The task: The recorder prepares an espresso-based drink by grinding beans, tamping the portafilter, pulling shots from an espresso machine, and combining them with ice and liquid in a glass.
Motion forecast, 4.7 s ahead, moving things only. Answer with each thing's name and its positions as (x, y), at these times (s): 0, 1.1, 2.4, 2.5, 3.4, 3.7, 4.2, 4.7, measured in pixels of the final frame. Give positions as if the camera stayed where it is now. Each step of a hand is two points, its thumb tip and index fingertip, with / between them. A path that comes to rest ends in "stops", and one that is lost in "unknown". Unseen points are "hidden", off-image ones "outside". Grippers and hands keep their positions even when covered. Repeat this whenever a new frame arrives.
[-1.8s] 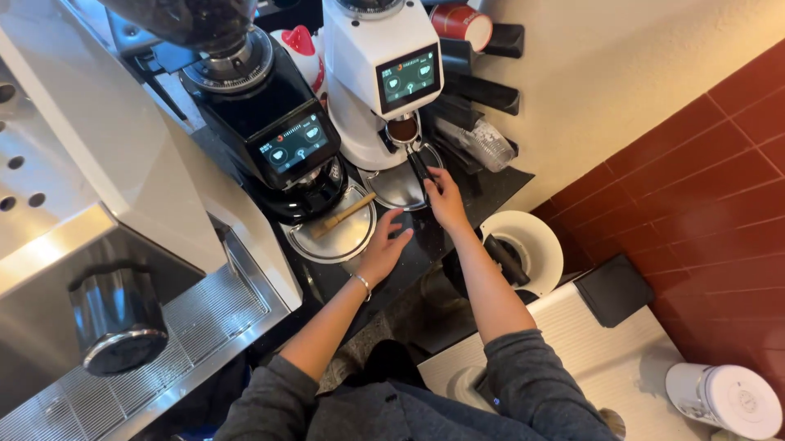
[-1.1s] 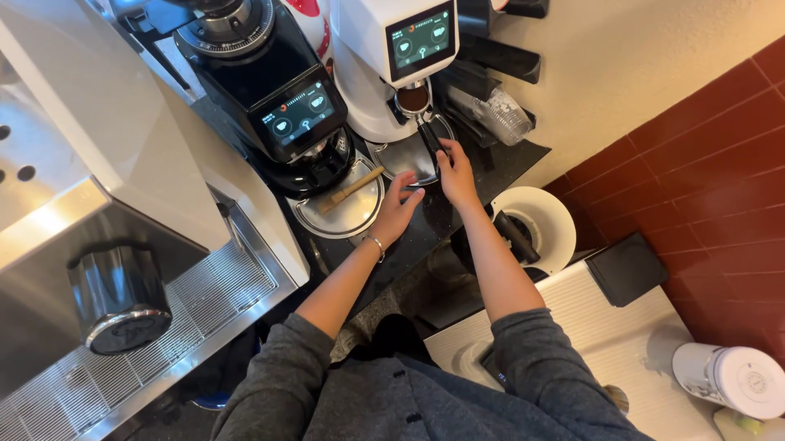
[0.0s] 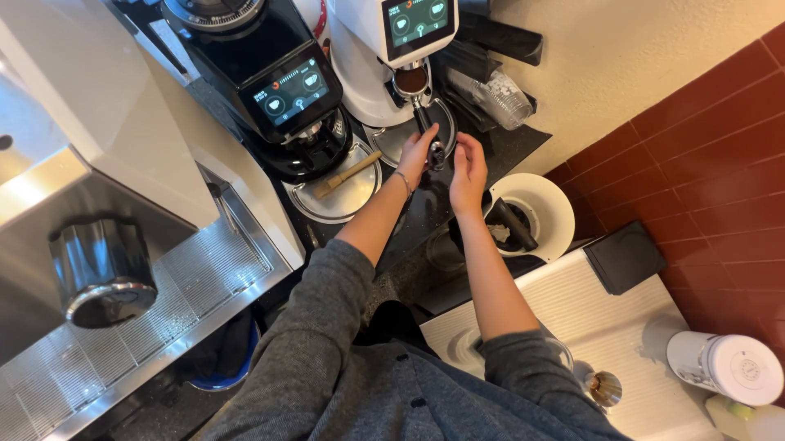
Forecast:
black-handled portafilter: (421, 110) (422, 233) outside outside outside outside outside outside
left hand: (435, 125)/(435, 136) (428, 286)/(415, 288) outside outside outside outside outside outside
right hand: (458, 147)/(457, 135) (501, 201)/(477, 174) (149, 432)/(148, 425) outside outside outside outside outside

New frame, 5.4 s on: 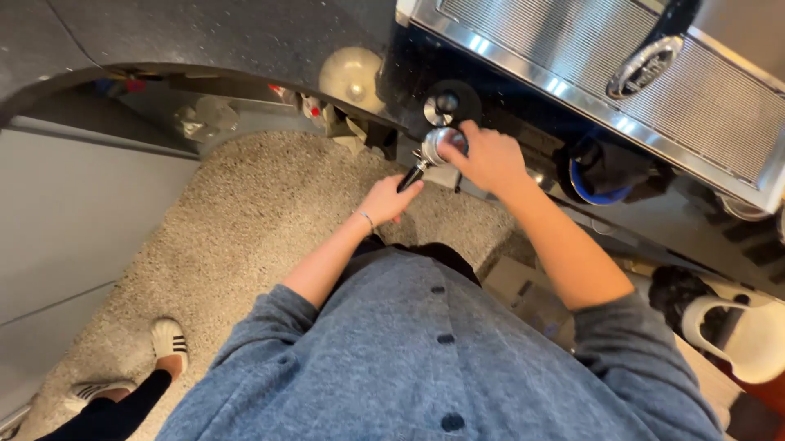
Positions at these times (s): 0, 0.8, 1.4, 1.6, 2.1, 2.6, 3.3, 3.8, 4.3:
black-handled portafilter: (423, 164) (418, 164) (414, 167) (417, 167) (415, 167) (411, 171) (415, 166) (431, 163) (458, 196)
round metal coffee distributor: (446, 145) hidden hidden (469, 136) stops
black-handled metal tamper: (442, 108) (442, 108) (445, 119) (443, 146) (432, 151) (427, 155) (432, 151) (443, 106) (428, 147)
left hand: (422, 183)/(413, 191) (419, 185)/(407, 188) (413, 186)/(403, 188) (414, 184)/(406, 186) (413, 185)/(401, 189) (409, 188)/(397, 186) (413, 183)/(398, 184) (422, 192)/(407, 190) (440, 221)/(416, 225)
right hand: (447, 143)/(474, 134) (453, 122)/(433, 82) (445, 141)/(457, 115) (451, 165)/(457, 143) (439, 166)/(448, 153) (434, 173)/(447, 162) (442, 169)/(452, 161) (458, 116)/(460, 108) (471, 228)/(500, 152)

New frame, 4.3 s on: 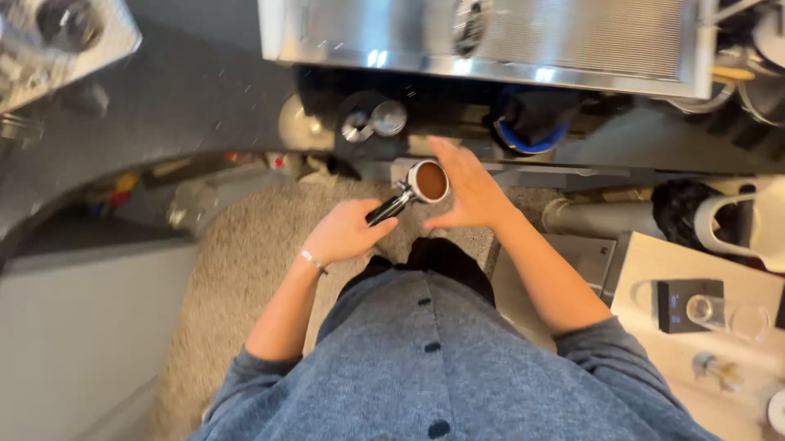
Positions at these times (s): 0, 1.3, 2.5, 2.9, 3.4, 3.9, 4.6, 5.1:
black-handled portafilter: (408, 195) (634, 169) (664, 39) (658, 8) (653, 13) (652, 20) (710, 59) (709, 74)
left hand: (394, 223)/(375, 232) (626, 40)/outside (635, 122)/(655, 44) (584, 109)/(579, 47) (553, 83)/(549, 45) (571, 63)/(565, 27) (645, 66)/(638, 46) (667, 96)/(659, 70)
right hand: (425, 223)/(432, 143) (588, 193)/(579, 191) (614, 50)/(592, 64) outside/(596, 14) (617, 9)/(593, 24) (615, 9)/(596, 11) (644, 75)/(694, 35) (632, 111)/(686, 61)

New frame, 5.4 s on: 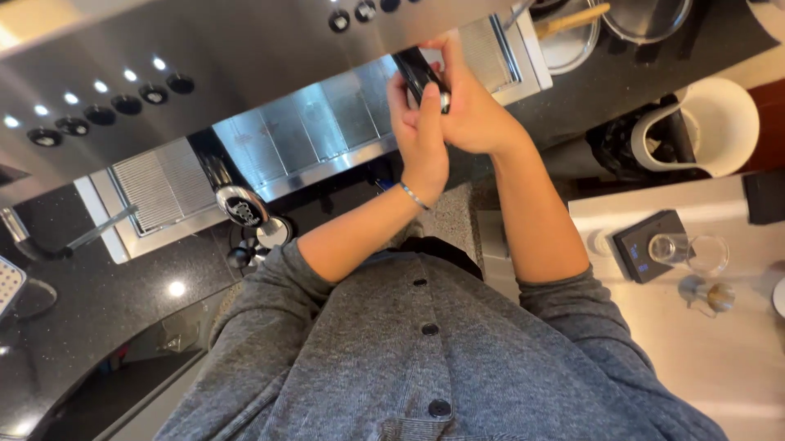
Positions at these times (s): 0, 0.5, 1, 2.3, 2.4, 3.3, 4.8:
black-handled portafilter: (417, 71) (505, 288) stops
small metal espresso measuring cup: (716, 296) (716, 296) (716, 296) outside (779, 353) (487, 188) (456, 178)
left hand: (430, 87)/(416, 61) (541, 199)/(553, 204) (660, 328)/(655, 328) (664, 323)/(683, 303) (612, 289)/(625, 271) (478, 214)/(459, 181) (538, 264)/(541, 219)
right hand: (408, 118)/(419, 48) (574, 208)/(574, 190) (713, 378)/(706, 368) (754, 321)/(746, 321) (706, 294)/(699, 293) (505, 192)/(500, 190) (491, 181)/(479, 174)

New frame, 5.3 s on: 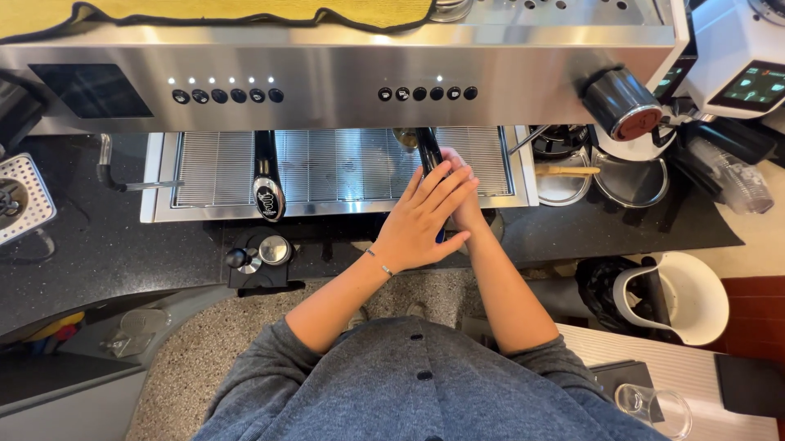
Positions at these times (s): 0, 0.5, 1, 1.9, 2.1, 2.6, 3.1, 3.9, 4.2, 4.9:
small metal espresso measuring cup: (407, 138) (411, 138) (410, 142) (408, 145) (407, 152) (419, 155) (523, 121) (523, 121) (523, 121) hidden
left hand: (469, 236)/(473, 179) (445, 234)/(454, 187) (446, 229)/(456, 193) (446, 228)/(456, 194) (447, 226)/(457, 195) (437, 239)/(446, 217) (414, 234)/(413, 209) (474, 280)/(484, 252) (453, 309)/(463, 281) (238, 328)/(237, 294)
right hand: (448, 161)/(433, 159) (460, 155)/(437, 156) (459, 154)/(436, 160) (457, 160)/(436, 161) (452, 167)/(435, 169) (443, 175)/(437, 171) (470, 187)/(462, 181) (505, 275)/(496, 283) (478, 301)/(480, 296) (276, 309)/(275, 306)

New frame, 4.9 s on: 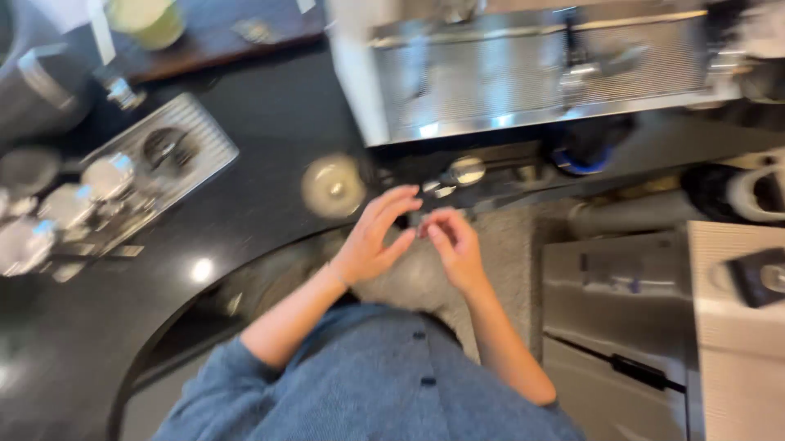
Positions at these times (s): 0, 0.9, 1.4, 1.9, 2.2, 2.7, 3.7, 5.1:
stainless steel pitcher: (109, 178) (110, 151) (135, 140) (151, 152) (150, 151) (160, 147) (178, 152) (177, 155)
small metal faucet lever: hidden hidden (89, 51) (162, 82) (172, 96) (149, 92) stops
left hand: (408, 231)/(412, 198) (180, 169)/(133, 120) (198, 176)/(140, 122) (183, 78)/(199, 66) (190, 85)/(209, 84) (194, 93)/(199, 77) (196, 104)/(208, 79) (161, 99)/(186, 74)
right hand: (430, 223)/(427, 220) (255, 178)/(255, 179) (234, 147)/(238, 155) (230, 149)/(234, 163) (231, 145)/(238, 161) (240, 143)/(247, 159) (256, 146)/(266, 162) (253, 148)/(262, 163)

